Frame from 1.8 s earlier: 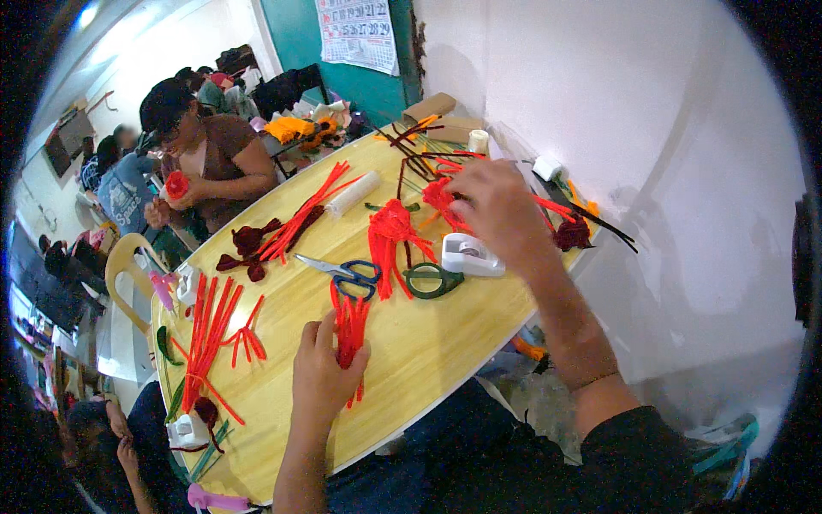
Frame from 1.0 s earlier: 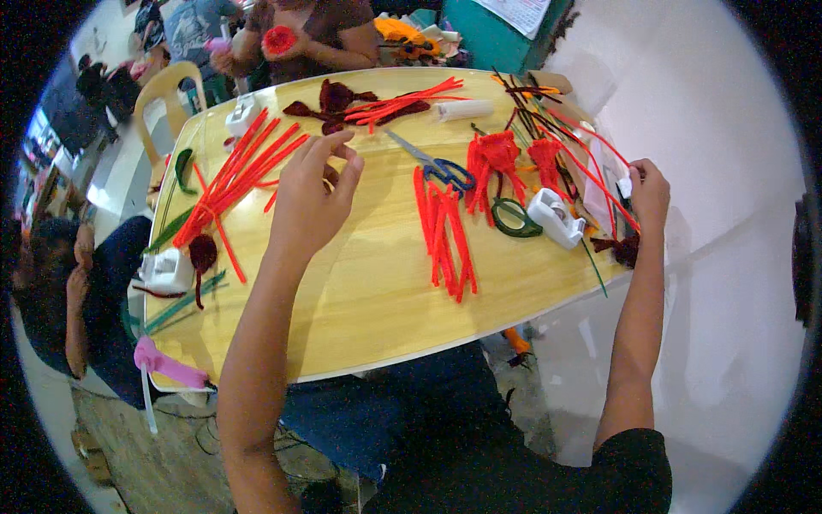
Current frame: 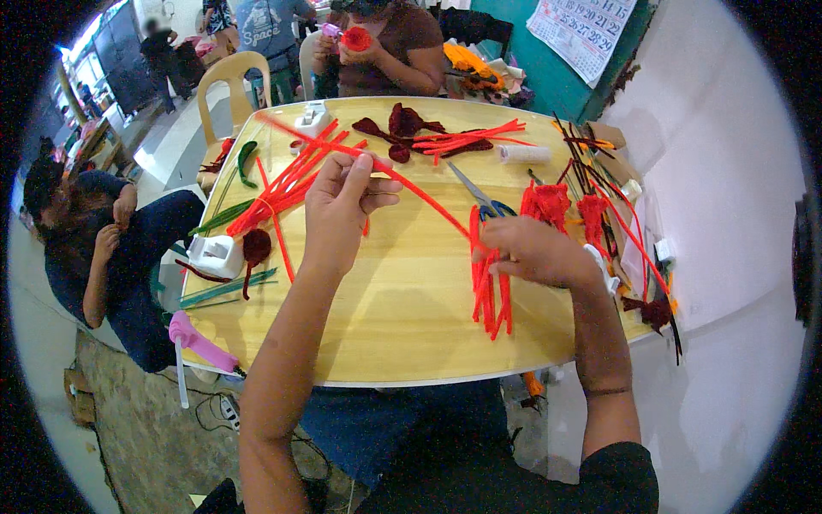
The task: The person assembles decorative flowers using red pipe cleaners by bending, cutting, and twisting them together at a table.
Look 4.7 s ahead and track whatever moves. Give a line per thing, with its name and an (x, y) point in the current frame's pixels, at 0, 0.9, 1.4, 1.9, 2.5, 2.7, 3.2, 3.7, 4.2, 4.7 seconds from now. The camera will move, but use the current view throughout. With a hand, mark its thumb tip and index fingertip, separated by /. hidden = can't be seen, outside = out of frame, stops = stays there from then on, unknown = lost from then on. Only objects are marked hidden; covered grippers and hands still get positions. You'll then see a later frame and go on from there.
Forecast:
long red pipe cleaner: (379, 166) (382, 170) (392, 162) (396, 163) (391, 159) (396, 157) (406, 166) (415, 167) (363, 141) (381, 152)
short red pipe cleaner: hidden (452, 162) (472, 148) (410, 160) (399, 162) (405, 160) (407, 168) (410, 161) (360, 171) (380, 160)
left hand: (362, 158)/(369, 159) (390, 167)/(393, 161) (384, 166)/(388, 156) (393, 173)/(402, 155) (385, 171)/(397, 162) (401, 182)/(402, 167) (402, 180)/(399, 167) (402, 177)/(401, 162) (353, 153)/(353, 141) (374, 165)/(373, 152)
right hand: (491, 270)/(486, 259) (458, 171)/(455, 147) (469, 158)/(473, 123) (415, 175)/(427, 134) (409, 179)/(409, 154) (416, 172)/(415, 149) (425, 172)/(413, 153) (431, 173)/(417, 156) (512, 126)/(509, 119) (408, 176)/(398, 141)

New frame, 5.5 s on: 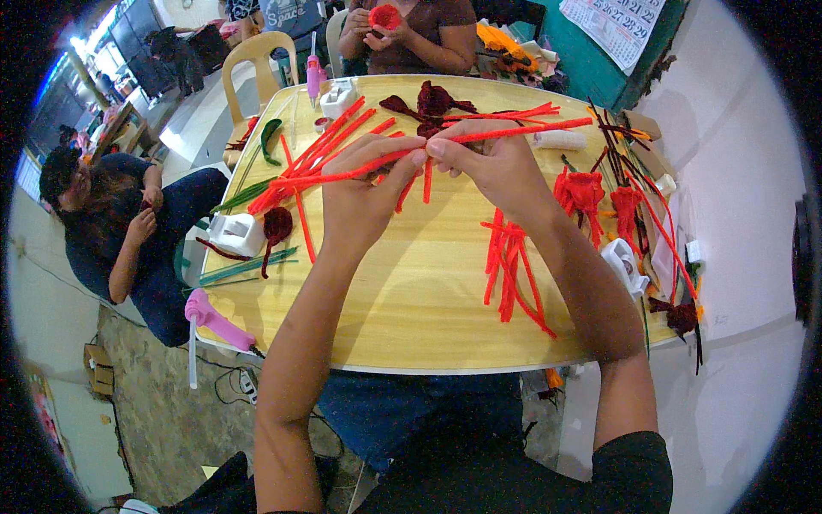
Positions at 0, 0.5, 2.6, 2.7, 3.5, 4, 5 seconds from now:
long red pipe cleaner: (425, 146) (426, 146) (431, 153) (431, 155) (427, 150) (433, 155) (441, 135)
short red pipe cleaner: (426, 170) (430, 167) (431, 170) (431, 170) (420, 178) (436, 182) (442, 159)
left hand: (421, 156)/(416, 141) (424, 155)/(430, 150) (429, 165)/(430, 154) (428, 165)/(427, 152) (421, 159)/(422, 151) (430, 162)/(428, 164) (443, 183)/(452, 176)
right hand: (434, 144)/(432, 149) (437, 147)/(430, 145) (444, 162)/(450, 148) (442, 159)/(450, 145) (440, 156)/(441, 140) (443, 159)/(451, 169) (450, 138)/(450, 145)

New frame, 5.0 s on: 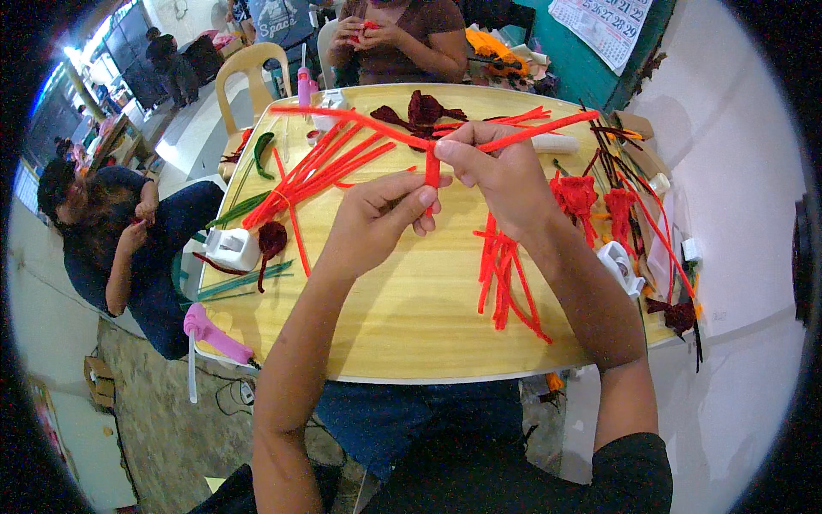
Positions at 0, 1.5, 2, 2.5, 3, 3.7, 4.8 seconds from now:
long red pipe cleaner: (432, 145) (397, 157) (415, 161) (435, 176) (434, 175) (419, 163) (421, 166)
short red pipe cleaner: (433, 170) (406, 181) (421, 195) (435, 210) (425, 211) (416, 198) (417, 197)
short red pipe cleaner: (503, 239) (488, 227) (430, 178) (433, 163) (433, 159) (411, 158) (419, 176)
left hand: (434, 194)/(444, 186) (398, 161)/(395, 150) (413, 164)/(413, 153) (433, 182)/(413, 155) (435, 183)/(414, 154) (417, 169)/(405, 150) (417, 177)/(391, 153)
right hand: (441, 148)/(440, 155) (511, 230)/(509, 215) (434, 165)/(432, 154) (446, 158)/(435, 130) (444, 154)/(433, 130) (548, 83)/(549, 65) (434, 168)/(434, 157)

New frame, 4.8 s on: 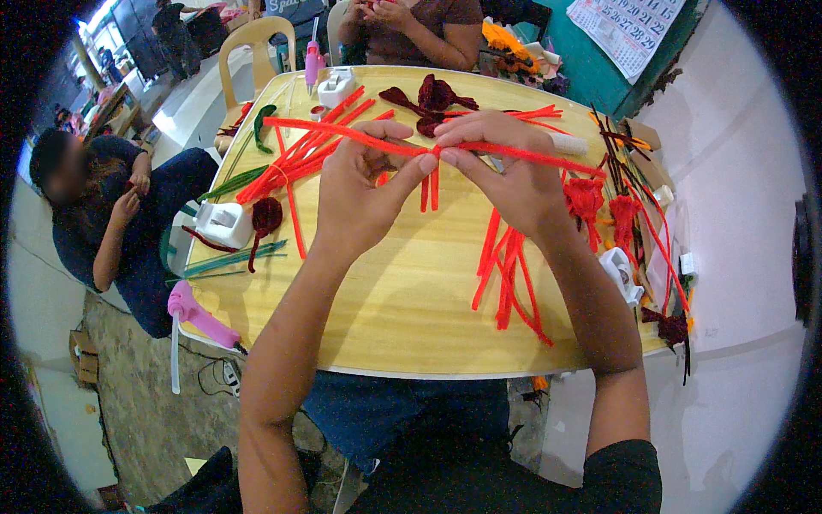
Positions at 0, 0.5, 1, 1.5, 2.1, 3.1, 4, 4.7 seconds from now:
short red pipe cleaner: (435, 161) (437, 168) (438, 177) (443, 182) (446, 145) (443, 178) (440, 138) (442, 190)
left hand: (428, 162)/(401, 135) (437, 166)/(422, 151) (431, 167)/(422, 165) (431, 170)/(423, 167) (435, 170)/(431, 165) (428, 165)/(429, 168) (428, 165)/(426, 160) (439, 175)/(427, 178)
right hand: (447, 154)/(448, 143) (446, 156)/(445, 150) (443, 158)/(444, 156) (444, 164)/(443, 158) (447, 162)/(453, 152) (449, 165)/(446, 153) (445, 148)/(452, 144) (448, 166)/(452, 172)

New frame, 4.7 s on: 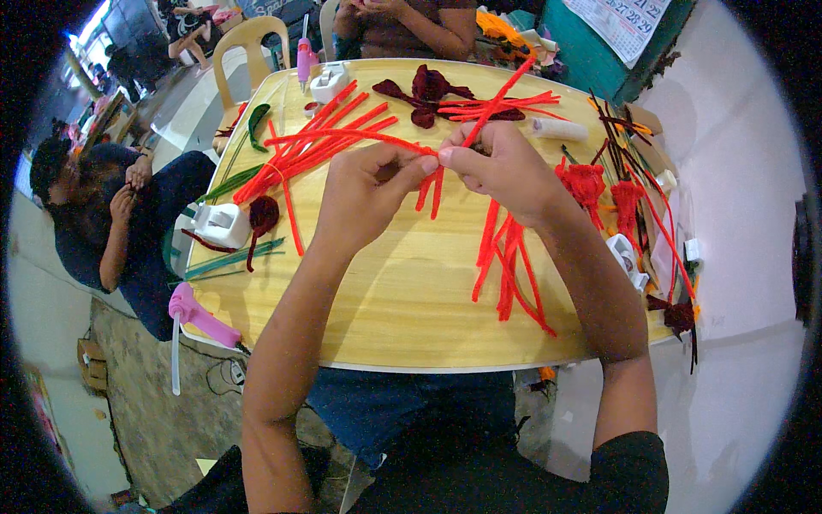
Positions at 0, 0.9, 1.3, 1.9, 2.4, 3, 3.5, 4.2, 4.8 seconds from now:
long red pipe cleaner: (435, 154) (414, 140) (419, 142) (441, 160) (434, 159) (438, 161) (414, 141) (362, 115) (430, 144)
short red pipe cleaner: (424, 186) (406, 173) (408, 175) (433, 187) (428, 187) (426, 195) (398, 176) (362, 162) (412, 180)
short red pipe cleaner: (438, 180) (420, 170) (419, 173) (449, 185) (439, 188) (440, 198) (421, 173) (374, 162) (425, 177)
short red pipe cleaner: (520, 298) (520, 298) (521, 270) (450, 143) (438, 159) (446, 153) (494, 95) (546, 81) (446, 133)
left hand: (434, 165)/(422, 169) (412, 146)/(412, 139) (416, 148)/(417, 138) (442, 169)/(431, 148) (441, 168)/(429, 149) (441, 167)/(431, 150) (411, 142)/(395, 125) (358, 118)/(345, 111) (426, 154)/(408, 132)
right hand: (443, 156)/(447, 162) (502, 244)/(528, 232) (517, 276)/(525, 264) (453, 152)/(459, 140) (443, 149)/(452, 142) (450, 136)/(461, 129) (504, 91)/(495, 85) (568, 81)/(562, 72) (453, 127)/(454, 127)

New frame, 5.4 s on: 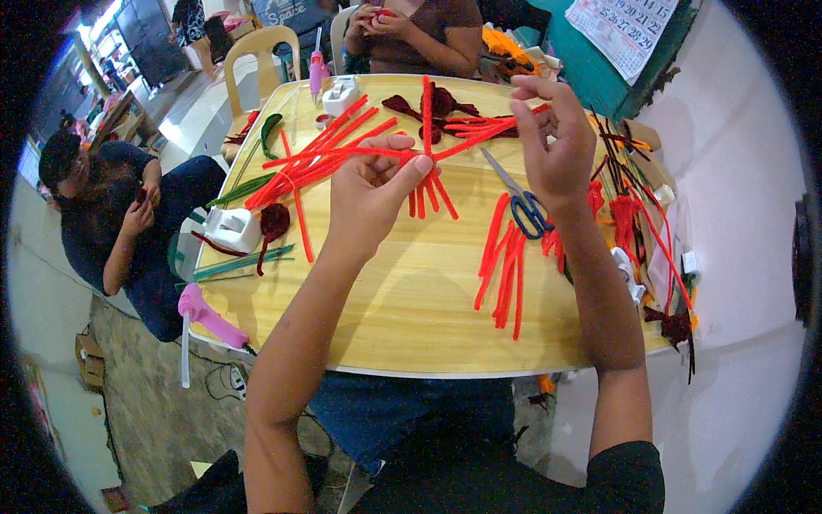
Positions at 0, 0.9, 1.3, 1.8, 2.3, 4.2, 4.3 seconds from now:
long red pipe cleaner: (425, 157) (428, 163) (432, 164) (430, 156) (436, 163) (450, 163) (451, 165)
short red pipe cleaner: (415, 193) (407, 205) (411, 202) (402, 176) (406, 179) (419, 173) (421, 174)
short red pipe cleaner: (428, 150) (432, 164) (436, 161) (435, 158) (436, 172) (456, 181) (456, 182)
left hand: (423, 161)/(411, 147) (420, 166)/(419, 157) (428, 173)/(420, 160) (431, 170)/(419, 152) (434, 169)/(424, 156) (435, 178)/(423, 155) (436, 178)/(425, 155)
right hand: (516, 100)/(516, 87) (448, 175)/(430, 150) (448, 173)/(434, 143) (446, 161)/(442, 145) (445, 162)/(446, 154) (463, 173)/(464, 160) (462, 174)/(463, 162)

